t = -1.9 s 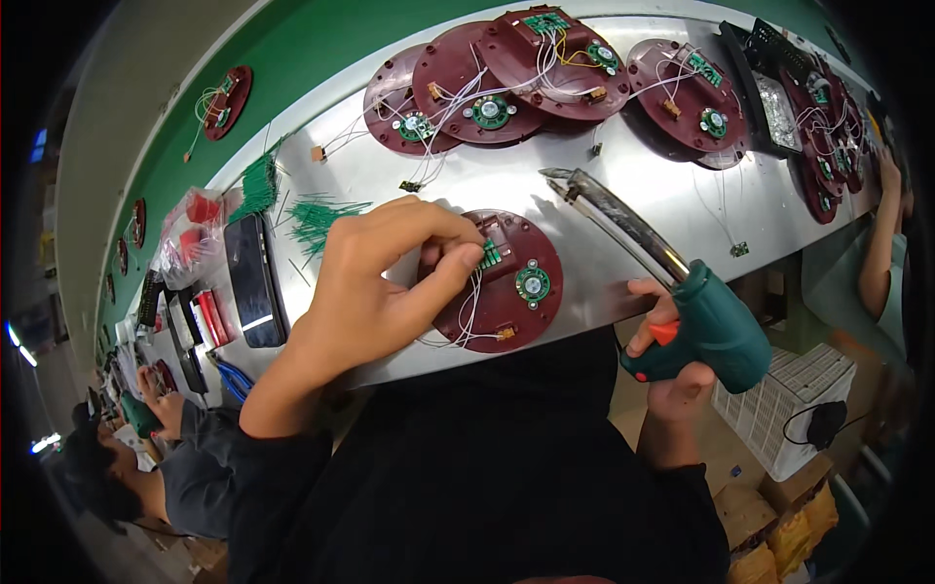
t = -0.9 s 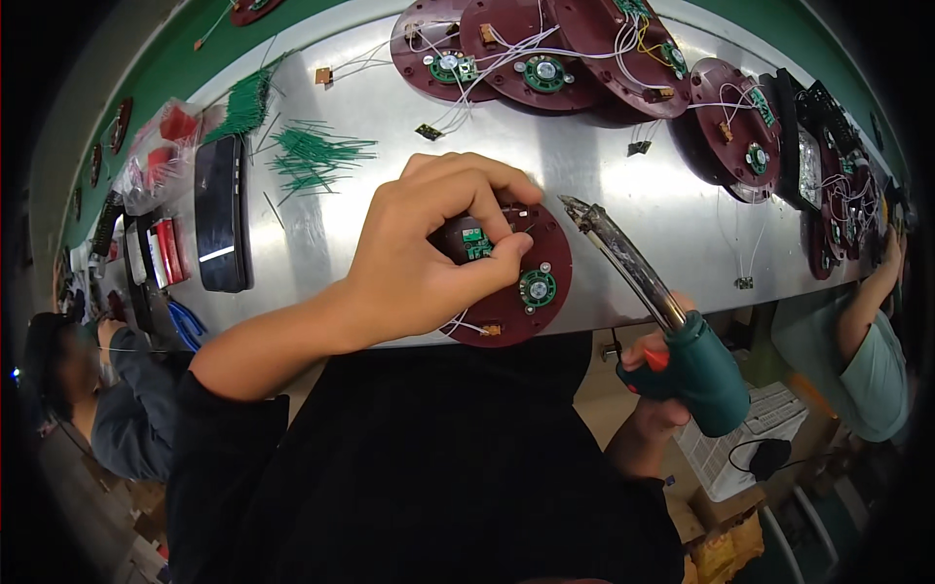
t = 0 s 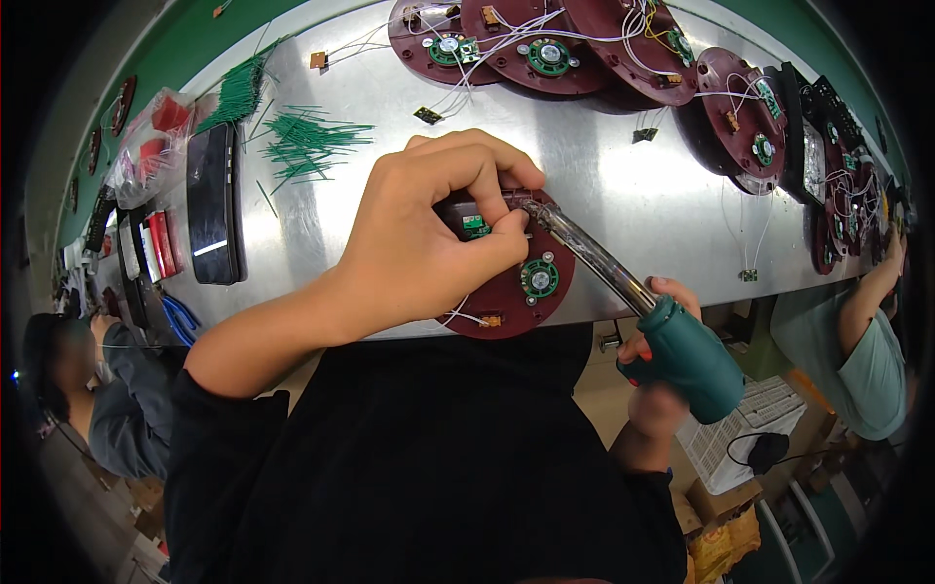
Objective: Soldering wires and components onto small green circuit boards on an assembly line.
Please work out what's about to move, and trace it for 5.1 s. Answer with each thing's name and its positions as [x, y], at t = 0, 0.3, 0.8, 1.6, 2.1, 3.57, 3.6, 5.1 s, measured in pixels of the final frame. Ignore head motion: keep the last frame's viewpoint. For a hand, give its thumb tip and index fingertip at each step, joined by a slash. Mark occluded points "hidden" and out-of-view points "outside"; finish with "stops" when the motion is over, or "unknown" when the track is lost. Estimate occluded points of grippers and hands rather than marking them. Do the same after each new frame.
green soldering gun: [679, 347] [699, 349] [703, 348] [724, 344] [722, 335] [736, 350] [735, 348] [749, 339]
maroon disc with yellow and white wires: [634, 39] [634, 39] [634, 39] [634, 39] [634, 39] [665, 18] [671, 9] hidden
maroon disc with circuit board and white wires: [538, 38] [538, 38] [538, 38] [538, 38] [538, 38] hidden hidden [532, 185]
left hand: [508, 224]/[478, 228] [509, 224]/[478, 228] [510, 223]/[478, 230] [504, 221]/[477, 222] [508, 237]/[490, 196] [593, 88]/outside [590, 78]/outside [501, 266]/[592, 65]
right hand: [672, 397]/[625, 345] [689, 410]/[630, 356] [689, 411]/[630, 355] [707, 421]/[668, 303] [706, 405]/[659, 300] [727, 417]/[684, 320] [727, 416]/[683, 318] [732, 406]/[699, 311]

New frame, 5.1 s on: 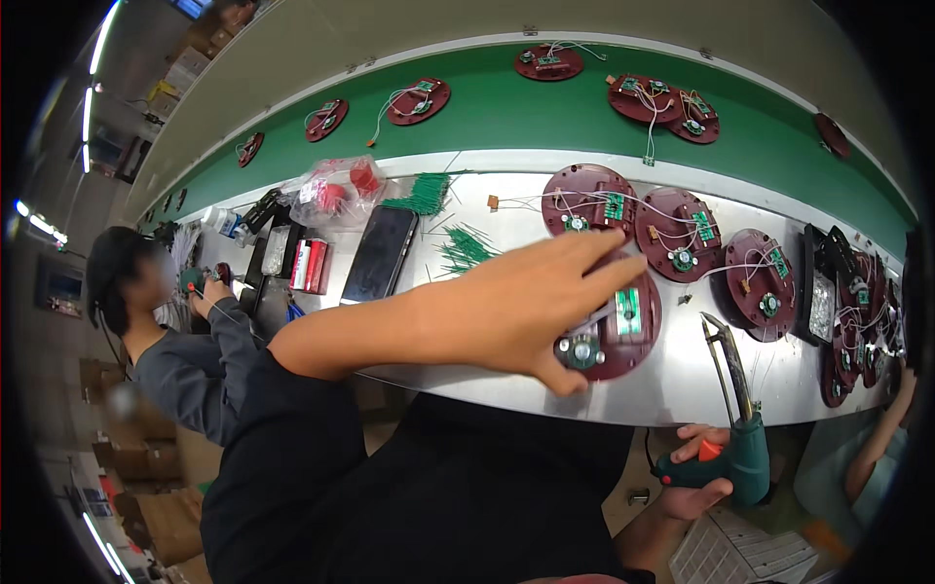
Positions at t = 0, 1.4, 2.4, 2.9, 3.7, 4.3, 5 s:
green soldering gun: [745, 445] [745, 440] [724, 404] [721, 401] [704, 453] [672, 460] [699, 462]
maroon disc with circuit board and white wires: [602, 318] [629, 223] stops
maroon disc with dangling orange connector: [419, 101] [549, 362] [550, 354] stops
left hand: [573, 365]/[644, 250] [557, 409]/[572, 317] [422, 282]/[404, 272] [417, 282]/[406, 281] [555, 334]/[560, 308] [550, 341]/[564, 324] [552, 340]/[562, 321]
right hand: [726, 496]/[708, 429] [729, 496]/[709, 423] [722, 465]/[681, 397] [715, 464]/[677, 392] [686, 499]/[665, 432] [652, 490]/[634, 463] [680, 512]/[654, 446]

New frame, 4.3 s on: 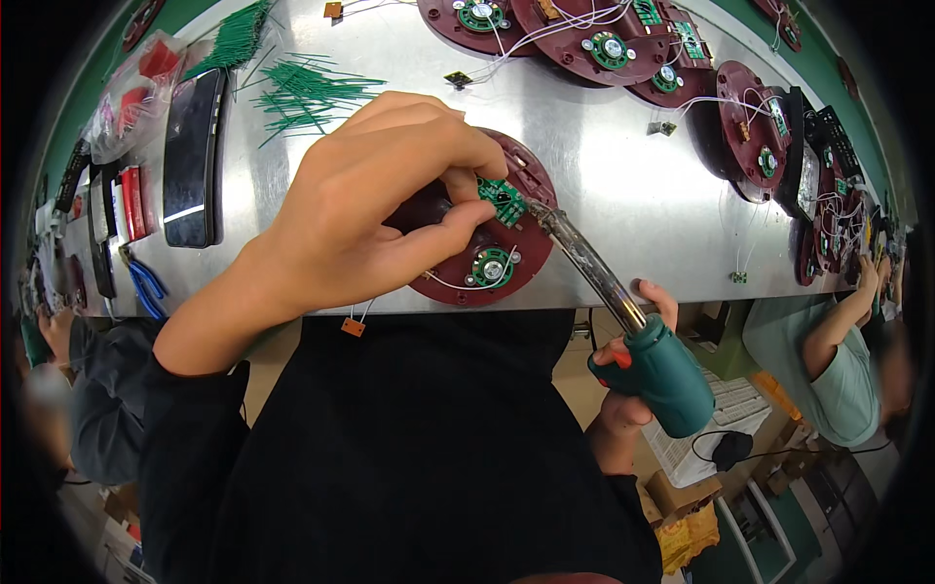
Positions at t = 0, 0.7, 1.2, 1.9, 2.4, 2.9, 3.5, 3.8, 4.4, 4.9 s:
green soldering gun: [660, 362] [691, 362] [676, 301] hidden hidden [731, 310] [699, 335] [714, 350] [722, 342] [722, 350]
maroon disc with circuit board and white wires: [142, 20] [142, 20] [142, 20] [142, 20] [142, 20] [142, 20] outside outside [666, 59] [666, 59]
left hand: [466, 200]/[491, 174] [469, 198]/[486, 168] [473, 205]/[485, 176] [478, 207]/[484, 179] [469, 205]/[471, 180] [404, 47]/outside outside [644, 34]/outside [433, 233]/[408, 209] [486, 195]/[491, 181]
right hand: [648, 418]/[602, 352] [678, 435]/[625, 327] [673, 396]/[598, 269] unknown

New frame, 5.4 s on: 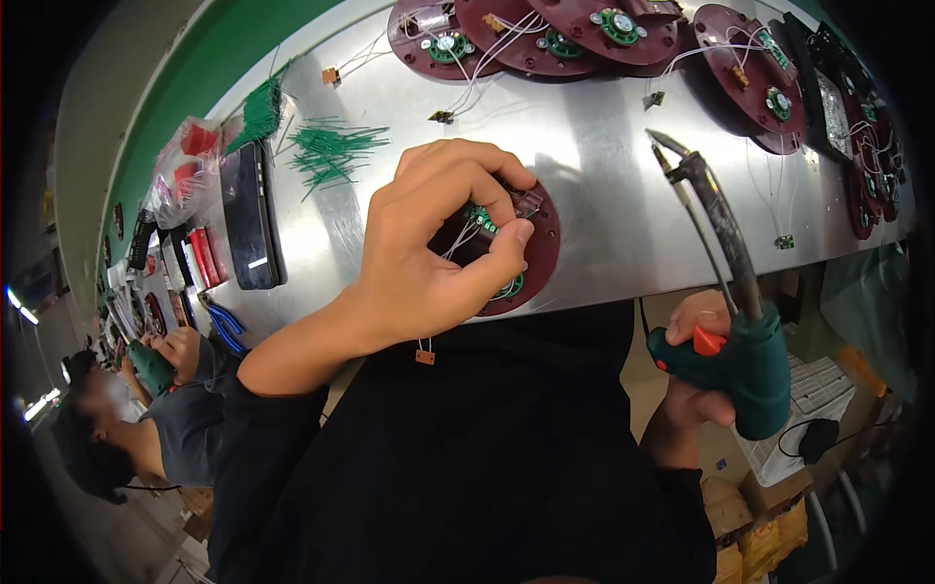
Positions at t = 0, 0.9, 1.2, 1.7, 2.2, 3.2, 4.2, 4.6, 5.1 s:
green soldering gun: [755, 358] [696, 350] [717, 341] [786, 286] [778, 276] [781, 288] stops
maroon disc with circuit board and white wires: [606, 20] [606, 20] [606, 20] [606, 20] [606, 20] [606, 20] [606, 20] [606, 20] outside
left hand: [518, 234]/[500, 221] [514, 232]/[491, 232] [510, 229]/[488, 232] [511, 236]/[489, 233] [506, 242]/[488, 234] outside outside outside [604, 12]/outside
right hand: [732, 435]/[699, 308] [661, 410]/[657, 335] [697, 410]/[666, 322] [789, 388]/[732, 259] [772, 361]/[707, 244] [778, 363]/[716, 250] stops

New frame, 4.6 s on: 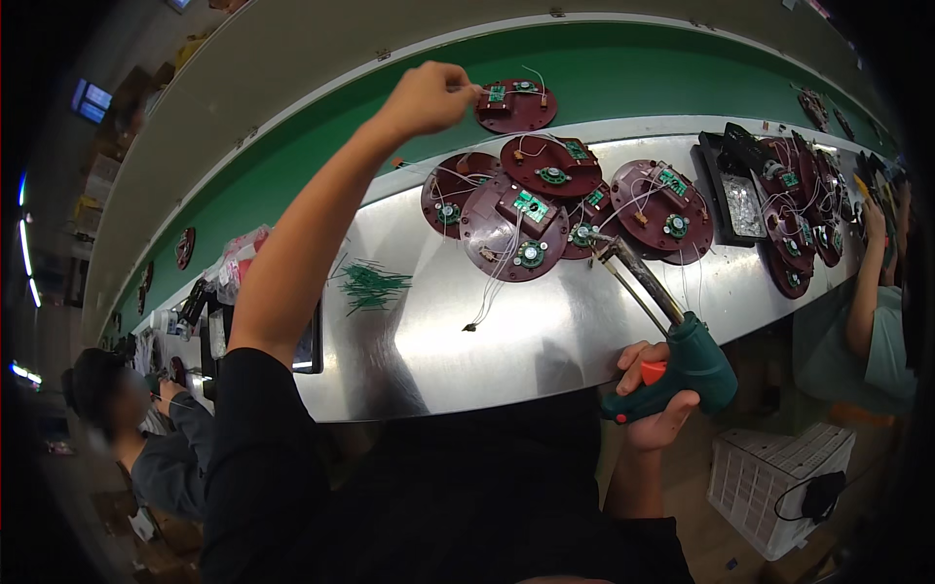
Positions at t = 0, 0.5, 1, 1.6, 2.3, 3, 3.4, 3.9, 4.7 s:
green soldering gun: [692, 353] [688, 356] [703, 361] [677, 353] [665, 346] [652, 376] [608, 399] [602, 398] [611, 395]
maroon disc with circuit board and white wires: [551, 165] [557, 166] [500, 119] [441, 365] [451, 358] stops
left hand: [477, 88]/[461, 97] [556, 190]/[552, 124] [538, 202]/[491, 70] [469, 416]/[441, 337] [384, 305]/[383, 293] [439, 315]/[433, 301] [447, 328]/[436, 312] [450, 329]/[440, 315] [451, 329]/[444, 314]
right hand: [697, 406]/[643, 349] [692, 407]/[638, 349] [709, 413]/[656, 353] [689, 414]/[626, 354] [679, 400]/[615, 348] [655, 436]/[611, 365] [583, 440]/[576, 408] [575, 437]/[579, 415] [585, 433]/[580, 408]

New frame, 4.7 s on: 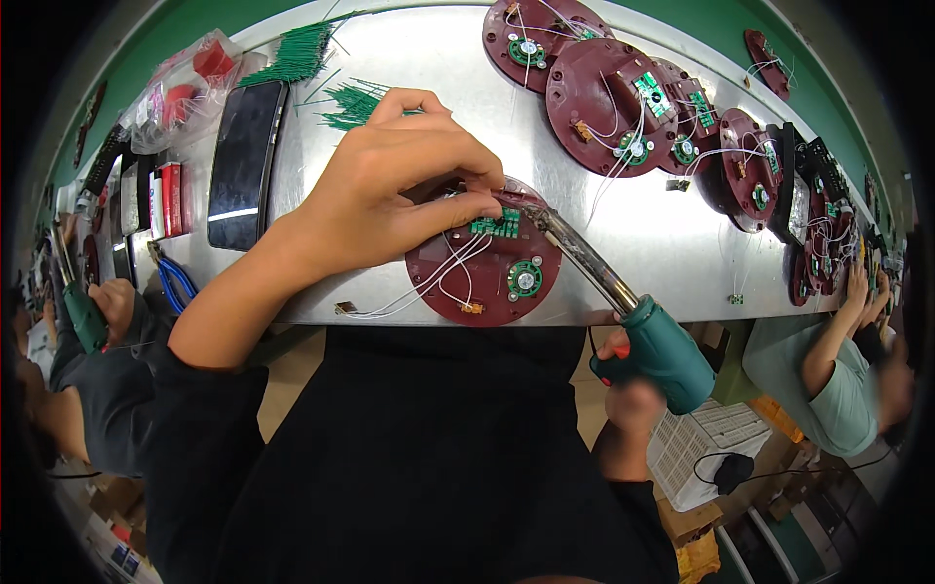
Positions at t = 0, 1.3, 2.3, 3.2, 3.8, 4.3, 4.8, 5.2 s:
green soldering gun: [660, 346] [650, 351] [651, 350] [684, 340] [704, 328] [710, 308] [715, 320] [710, 339]
left hand: [485, 209]/[487, 185] [486, 202]/[489, 179] [489, 205]/[494, 176] [487, 209]/[499, 180] [480, 193]/[464, 184] [490, 202]/[474, 191] [513, 231]/[510, 220] [509, 235]/[490, 222]
right hand: [639, 390]/[605, 341] [628, 382]/[605, 344] [627, 387]/[602, 349] [675, 405]/[630, 313] [705, 387]/[650, 308] [720, 355]/[661, 297] [710, 368]/[657, 294] [711, 397]/[646, 312]

